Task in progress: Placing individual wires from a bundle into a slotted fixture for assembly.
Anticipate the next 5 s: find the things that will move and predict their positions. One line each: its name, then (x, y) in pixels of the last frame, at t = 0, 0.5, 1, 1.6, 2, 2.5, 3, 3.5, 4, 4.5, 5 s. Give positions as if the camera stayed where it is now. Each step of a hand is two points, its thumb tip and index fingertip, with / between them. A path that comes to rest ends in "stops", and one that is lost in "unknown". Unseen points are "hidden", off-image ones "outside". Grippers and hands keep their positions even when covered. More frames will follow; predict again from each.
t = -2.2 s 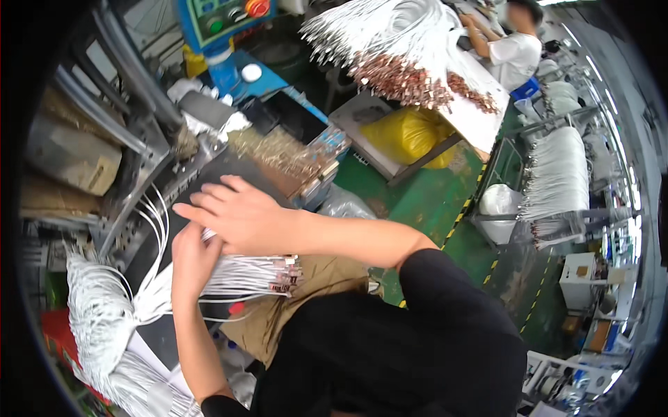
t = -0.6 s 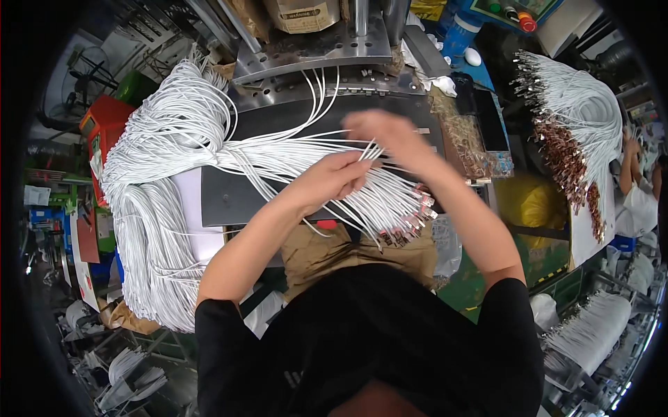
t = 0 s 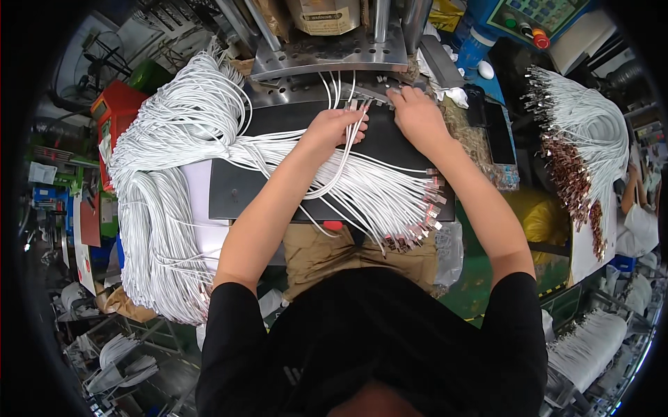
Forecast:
slotted metal fixture bar: (374, 96) (376, 107) (378, 110) (383, 116) (382, 117) (378, 122) (381, 127) (381, 127) (375, 126) hidden hidden
small bunch of white cables: (337, 94) (337, 94) (337, 94) (337, 94) (337, 94) (337, 94) (328, 88) (125, 115) hidden hidden hidden
small bunch of white cables: (350, 136) (356, 149) (357, 150) (362, 154) (363, 156) (368, 161) (371, 167) (371, 167) (374, 156) (337, 75) (340, 84)
white plastic runner: hidden hidden hidden hidden hidden hidden hidden (334, 49) (374, 115) stops
left hand: (361, 111)/(365, 119) (379, 131)/(377, 135) (377, 133)/(372, 139) (378, 122)/(376, 136) (361, 131)/(356, 143) (363, 137)/(354, 148) (340, 88)/(343, 97) (148, 107)/(161, 121) (378, 181)/(375, 172) (354, 95)/(338, 102) (331, 66)/(327, 58)
right hand: (394, 107)/(392, 89) (390, 114)/(382, 112) (389, 124)/(385, 117) (390, 131)/(392, 123) (390, 133)/(392, 124) (393, 137)/(392, 126) (363, 33)/(368, 33) (350, 38)/(344, 34) (413, 132)/(411, 121) (365, 27)/(367, 26) (354, 47)/(360, 40)

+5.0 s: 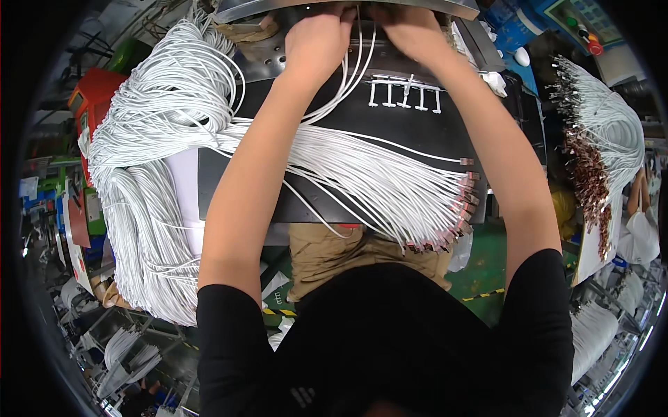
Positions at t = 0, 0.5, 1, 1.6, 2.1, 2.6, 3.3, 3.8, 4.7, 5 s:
small bunch of white cables: hidden hidden hidden hidden hidden hidden (371, 105) (381, 88) (389, 95) (391, 99)
white plastic runner: (405, 93) (405, 93) (405, 93) (405, 93) (405, 93) (386, 103) hidden hidden hidden hidden
left hand: (347, 30)/(340, 21) (340, 25)/(335, 4) (293, 232)/(305, 243) (281, 211)/(297, 216) (296, 218)/(318, 224) (410, 185)/(407, 146) (333, 118)/(323, 101) (352, 102)/(342, 93) (384, 104)/(370, 96) (372, 112)/(357, 109)
right hand: (377, 10)/(383, 3) (363, 27)/(371, 16) (461, 231)/(463, 233) (463, 224)/(473, 209) (469, 221)/(468, 218) (419, 120)/(410, 108) (501, 204)/(505, 196) (428, 96)/(427, 69) (414, 105)/(400, 88) (424, 108)/(419, 91)

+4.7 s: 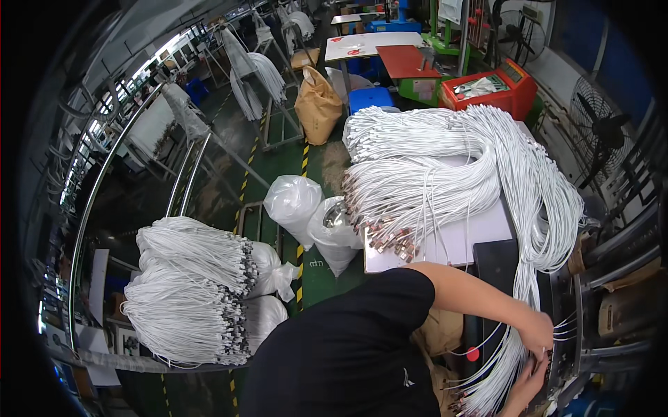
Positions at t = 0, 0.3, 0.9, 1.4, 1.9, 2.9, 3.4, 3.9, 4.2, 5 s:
slotted metal fixture bar: (556, 357) (556, 357) (556, 357) (556, 357) (554, 364) (554, 359) (551, 368) (550, 371) stops
small bunch of white cables: (543, 354) (538, 356) (549, 350) (529, 378) (534, 354) (529, 360) (529, 365) (528, 365) (527, 366) (516, 369)
left hand: (537, 353)/(538, 343) (534, 348)/(532, 339) (547, 334)/(545, 330) (516, 377)/(508, 381) (542, 353)/(539, 356) (534, 362)/(528, 364) (536, 359)/(529, 361) (534, 363)/(525, 365) (537, 355)/(528, 357) (578, 310)/(571, 308)
right hand: (541, 369)/(549, 359) (533, 375)/(541, 369) (518, 381)/(535, 371) (545, 376)/(550, 368) (546, 378)/(557, 374) (538, 373)/(540, 366) (534, 372)/(536, 370) (532, 374)/(535, 370) (530, 374)/(533, 370) (568, 356)/(572, 356)

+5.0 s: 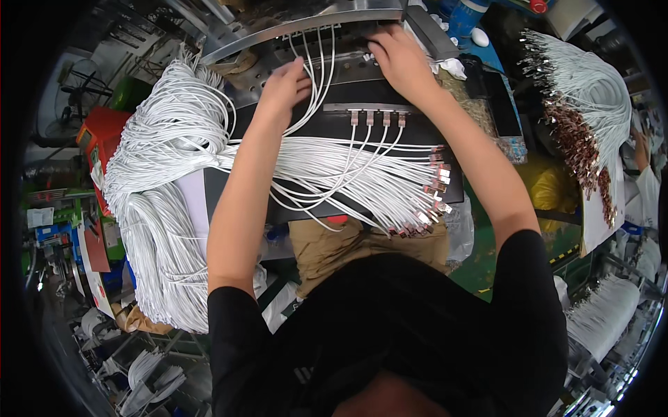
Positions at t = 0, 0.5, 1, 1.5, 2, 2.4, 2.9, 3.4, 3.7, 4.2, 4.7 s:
slotted metal fixture bar: (318, 28) (335, 52) (350, 76) (364, 76) stops
slotted metal fixture bar: (369, 108) (369, 108) (369, 108) (312, 46) hidden hidden hidden hidden hidden hidden hidden
small bunch of white cables: (315, 75) (274, 80) hidden hidden hidden hidden hidden hidden hidden hidden hidden
small bunch of white cables: (368, 149) (368, 149) (371, 144) (318, 92) (311, 90) (321, 78) (320, 67) (315, 77) stops
left hand: (293, 52)/(297, 58) (237, 96)/(250, 99) (359, 176)/(362, 166) (339, 114)/(326, 123) (328, 49)/(324, 52) (305, 49)/(303, 31) (306, 58)/(299, 36) (270, 226)/(281, 228) (272, 230)/(279, 232) (270, 230)/(280, 229) (383, 209)/(384, 180)
right hand: (370, 51)/(373, 43) (338, 9)/(346, 3) (405, 89)/(400, 75) (355, 33)/(356, 26) (340, 6)/(341, 1) (310, 53)/(314, 32) (360, 54)/(361, 42) (432, 223)/(431, 211) (435, 227)/(437, 210) (427, 224)/(433, 199) (387, 116)/(378, 101)

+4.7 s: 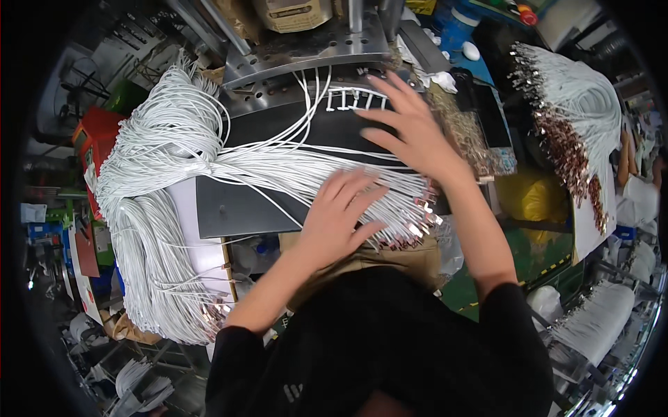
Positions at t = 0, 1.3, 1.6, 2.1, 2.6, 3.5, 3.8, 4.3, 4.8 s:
slotted metal fixture bar: (353, 90) (353, 90) (353, 90) (353, 90) (353, 90) (353, 90) (349, 91) (359, 107) (358, 102)
small bunch of white cables: hidden (345, 123) (323, 141) (329, 117) (319, 125) (331, 134) (339, 140) (347, 150) (348, 149)
left hand: (374, 220)/(375, 192) (354, 146)/(347, 131) (293, 148)/(291, 142) (285, 124)/(286, 128) (304, 127)/(303, 131) (336, 103)/(348, 107) (350, 114)/(354, 116) (367, 132)/(370, 140) (370, 128)/(374, 136)
right hand: (378, 128)/(370, 114) (361, 143)/(366, 100) (369, 138)/(359, 116) (385, 137)/(376, 117) (353, 137)/(349, 127) (383, 151)/(380, 147) (375, 106)/(371, 89) (384, 109)/(368, 109) (381, 112)/(374, 108)

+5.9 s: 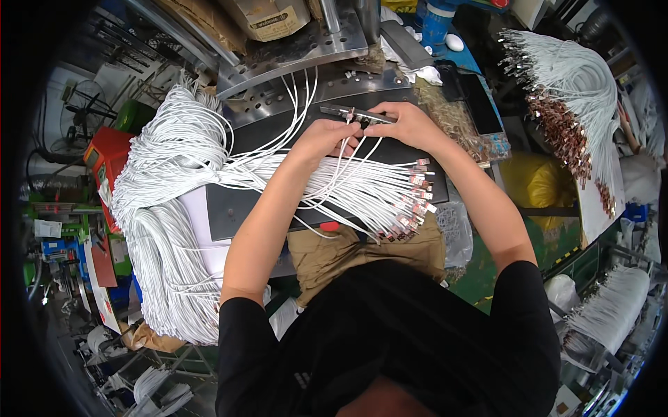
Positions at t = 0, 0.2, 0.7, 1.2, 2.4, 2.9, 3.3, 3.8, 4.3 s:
slotted metal fixture bar: (358, 114) (360, 108) (358, 118) (355, 126) (305, 72) hidden hidden hidden hidden
small bunch of white cables: (301, 99) (301, 99) (301, 99) (290, 84) hidden hidden hidden hidden hidden
small bunch of white cables: (348, 151) (344, 148) (351, 156) (356, 164) (315, 119) (314, 110) (319, 95) (318, 89) (315, 84)
left hand: (355, 130)/(359, 138) (337, 126)/(340, 134) (345, 136)/(343, 147) (300, 91)/(310, 102) (336, 149)/(323, 152) (313, 80)/(309, 85) (295, 70)/(286, 55) (293, 66)/(284, 47) (279, 244)/(288, 246)
right hand: (369, 132)/(371, 121) (371, 126)/(372, 116) (371, 134)/(373, 124) (319, 28)/(322, 24) (347, 70)/(346, 65) (316, 35)/(315, 30) (300, 74)/(305, 48) (319, 67)/(323, 57) (427, 231)/(423, 228)

